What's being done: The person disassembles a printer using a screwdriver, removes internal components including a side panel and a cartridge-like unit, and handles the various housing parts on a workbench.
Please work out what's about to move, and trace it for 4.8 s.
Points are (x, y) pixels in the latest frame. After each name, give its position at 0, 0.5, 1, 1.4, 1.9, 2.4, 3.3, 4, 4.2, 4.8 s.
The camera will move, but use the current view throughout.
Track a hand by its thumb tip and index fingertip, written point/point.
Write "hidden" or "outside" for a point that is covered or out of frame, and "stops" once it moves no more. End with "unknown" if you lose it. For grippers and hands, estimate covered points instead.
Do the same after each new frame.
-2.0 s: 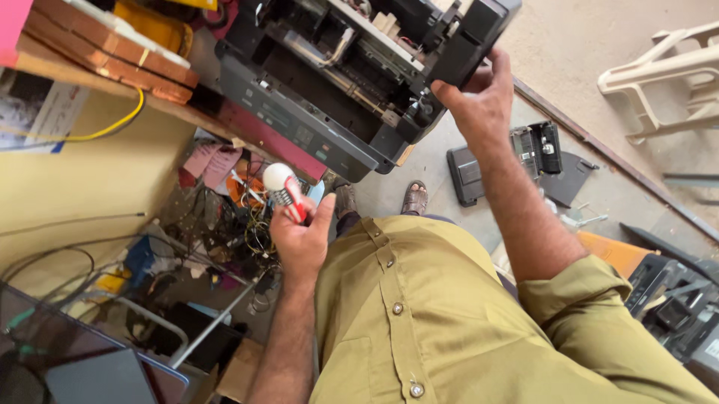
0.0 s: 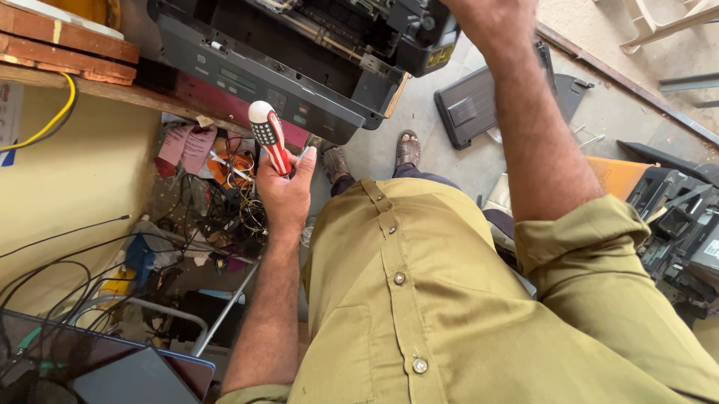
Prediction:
red and white flag-pattern screwdriver: (271, 139) (268, 139) (281, 129) (282, 120) (282, 149) (288, 158) (290, 110) (299, 105) stops
black ink tank unit: hidden (481, 47) (467, 64) (437, 64) (431, 43) (433, 37) (431, 43) (431, 44) (434, 46) (434, 39)
left hand: (311, 151)/(297, 167) (310, 152)/(297, 164) (322, 144)/(308, 154) (321, 130)/(307, 140) (321, 152)/(308, 165) (327, 159)/(312, 172) (334, 119)/(312, 133) (342, 120)/(308, 127) stops

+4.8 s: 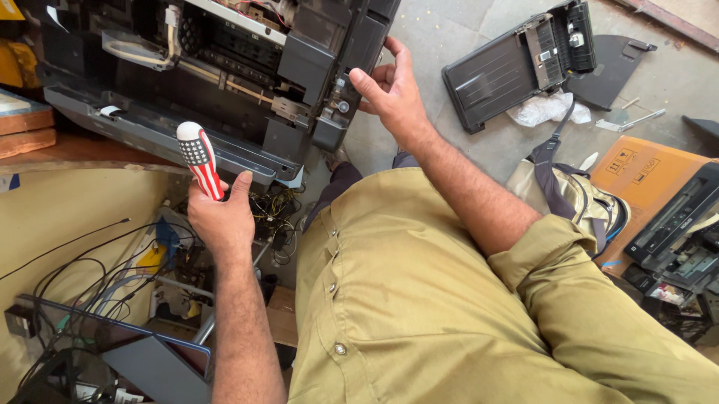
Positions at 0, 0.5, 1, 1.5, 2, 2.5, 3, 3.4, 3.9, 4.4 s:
black ink tank unit: (356, 70) (356, 71) (357, 69) (358, 70) (365, 66) (375, 69) (376, 73) (376, 72) (375, 71) (366, 65)
left hand: (250, 173)/(223, 184) (250, 173)/(223, 182) (252, 172)/(222, 184) (252, 169)/(214, 169) (253, 171)/(209, 168) (253, 174)/(224, 182) stops
right hand: (356, 75)/(386, 38) (360, 70)/(381, 38) (359, 72)/(385, 35) (362, 71)/(386, 34) (368, 72)/(384, 37) (388, 82)/(381, 55) (389, 82)/(375, 56) (382, 88)/(376, 49) (386, 82)/(372, 56) (371, 75)/(378, 45)

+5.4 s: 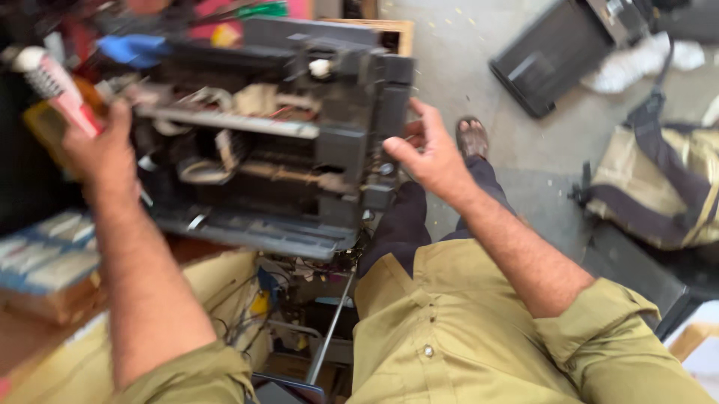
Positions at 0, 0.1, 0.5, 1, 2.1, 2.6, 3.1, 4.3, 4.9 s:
red and white flag-pattern screwdriver: (58, 92) (65, 89) (55, 101) (65, 96) (82, 115) (59, 106) (67, 113) (68, 125) (68, 122)
black opened printer body: (247, 140) (233, 145) (216, 155) (215, 143) (225, 139) (217, 135) (224, 126) (214, 136) (207, 140)
left hand: (120, 103)/(104, 111) (130, 103)/(109, 100) (120, 102)/(103, 102) (125, 96)/(103, 88) (129, 86)/(114, 85) (111, 95)/(94, 83) (89, 89)/(84, 98) (86, 96)/(90, 99) (85, 94)/(92, 100)
right hand: (391, 146)/(412, 102) (384, 153)/(412, 109) (375, 158)/(402, 111) (378, 136)/(410, 95) (399, 83)/(395, 65) (420, 124)/(431, 73) (386, 148)/(408, 109) (405, 100)/(385, 80) (422, 139)/(411, 106)

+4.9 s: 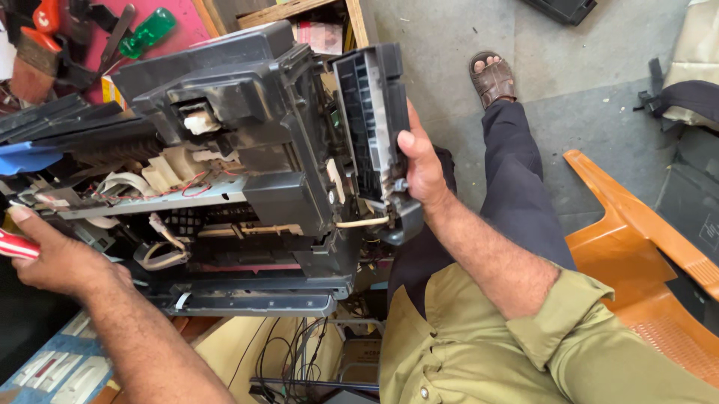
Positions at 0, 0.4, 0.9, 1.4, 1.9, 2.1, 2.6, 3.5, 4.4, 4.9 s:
black ink tank unit: (377, 137) (374, 142) (383, 124) (404, 130) (419, 132) (413, 134) (384, 127) (382, 138) (385, 121) (354, 129)
black opened printer body: (185, 193) (184, 194) (187, 197) (204, 197) (205, 195) (211, 196) (215, 193) (222, 192) (228, 188) (210, 197)
left hand: (15, 210)/(35, 208) (17, 213)/(33, 208) (15, 215)/(25, 216) (40, 216)/(53, 204) (41, 216)/(54, 201) (46, 226)/(62, 202) (63, 230)/(80, 204) (58, 226)/(74, 193) (74, 221)/(86, 198) (35, 204)/(46, 197)
right hand: (405, 137)/(384, 91) (400, 147)/(381, 95) (413, 136)/(388, 90) (438, 133)/(381, 89) (462, 125)/(408, 87) (452, 114)/(416, 89) (395, 127)/(389, 82) (388, 143)/(382, 96) (394, 123)/(385, 84) (353, 130)/(372, 62)

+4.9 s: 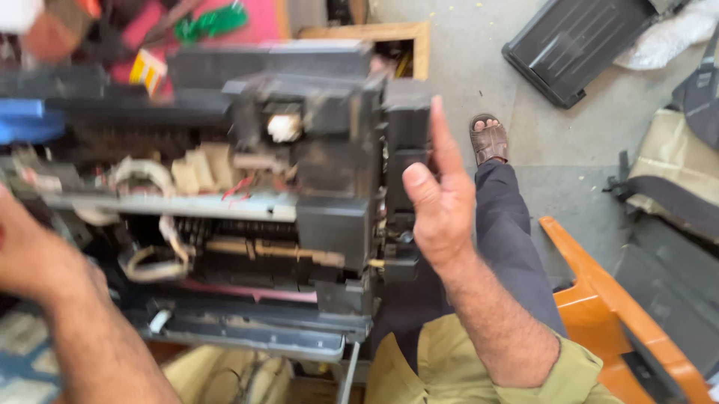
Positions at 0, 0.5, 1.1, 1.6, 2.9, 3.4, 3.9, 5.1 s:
black ink tank unit: (407, 168) (401, 148) (394, 130) (389, 138) (385, 133) (398, 153) (397, 163) (396, 164)
black opened printer body: (208, 208) (160, 225) (139, 225) (147, 223) (151, 228) (192, 201) (195, 197) (182, 202)
left hand: (0, 183)/(15, 176) outside outside/(2, 206) outside/(4, 198) outside outside outside outside/(2, 200)
right hand: (411, 170)/(435, 107) (397, 185)/(435, 109) (386, 183)/(430, 102) (379, 191)/(428, 105) (373, 181)/(428, 99) (383, 81)/(383, 38) (442, 73)/(385, 54) (400, 103)/(393, 42)

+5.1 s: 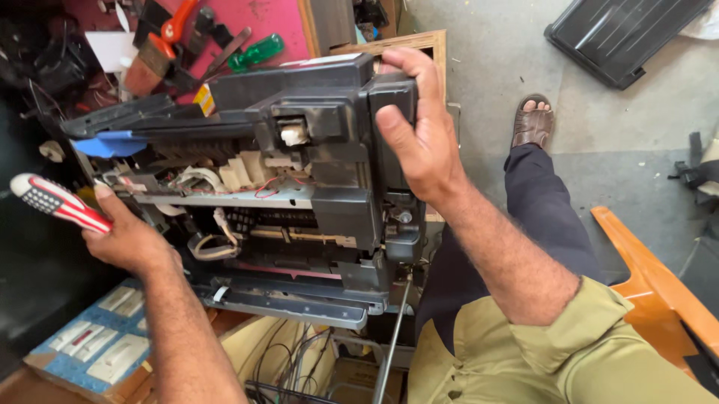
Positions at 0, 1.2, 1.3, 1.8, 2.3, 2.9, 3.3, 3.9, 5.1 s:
red and white flag-pattern screwdriver: (62, 204) (77, 211) (81, 212) (86, 215) (90, 223) (76, 228) (69, 219) (52, 200) (54, 192)
black ink tank unit: (397, 163) (408, 151) (406, 155) (403, 169) (404, 172) (386, 156) (380, 155) (385, 154) (409, 165)
black opened printer body: (236, 196) (231, 193) (232, 191) (236, 187) (235, 187) (202, 191) (185, 192) (183, 188) (230, 197)
left hand: (100, 189)/(111, 197) (95, 186)/(107, 186) (96, 185)/(109, 186) (97, 188)/(112, 187) (91, 189)/(98, 186) (83, 200)/(89, 199) (77, 191)/(88, 187) (70, 178)/(77, 177) (91, 179)/(104, 186)
right hand: (392, 112)/(393, 57) (397, 114)/(404, 67) (398, 114)/(414, 65) (406, 206)/(437, 126) (418, 189)/(433, 142) (388, 267)/(431, 164) (385, 262)/(420, 166) (401, 263)/(419, 160) (402, 88)/(382, 65)

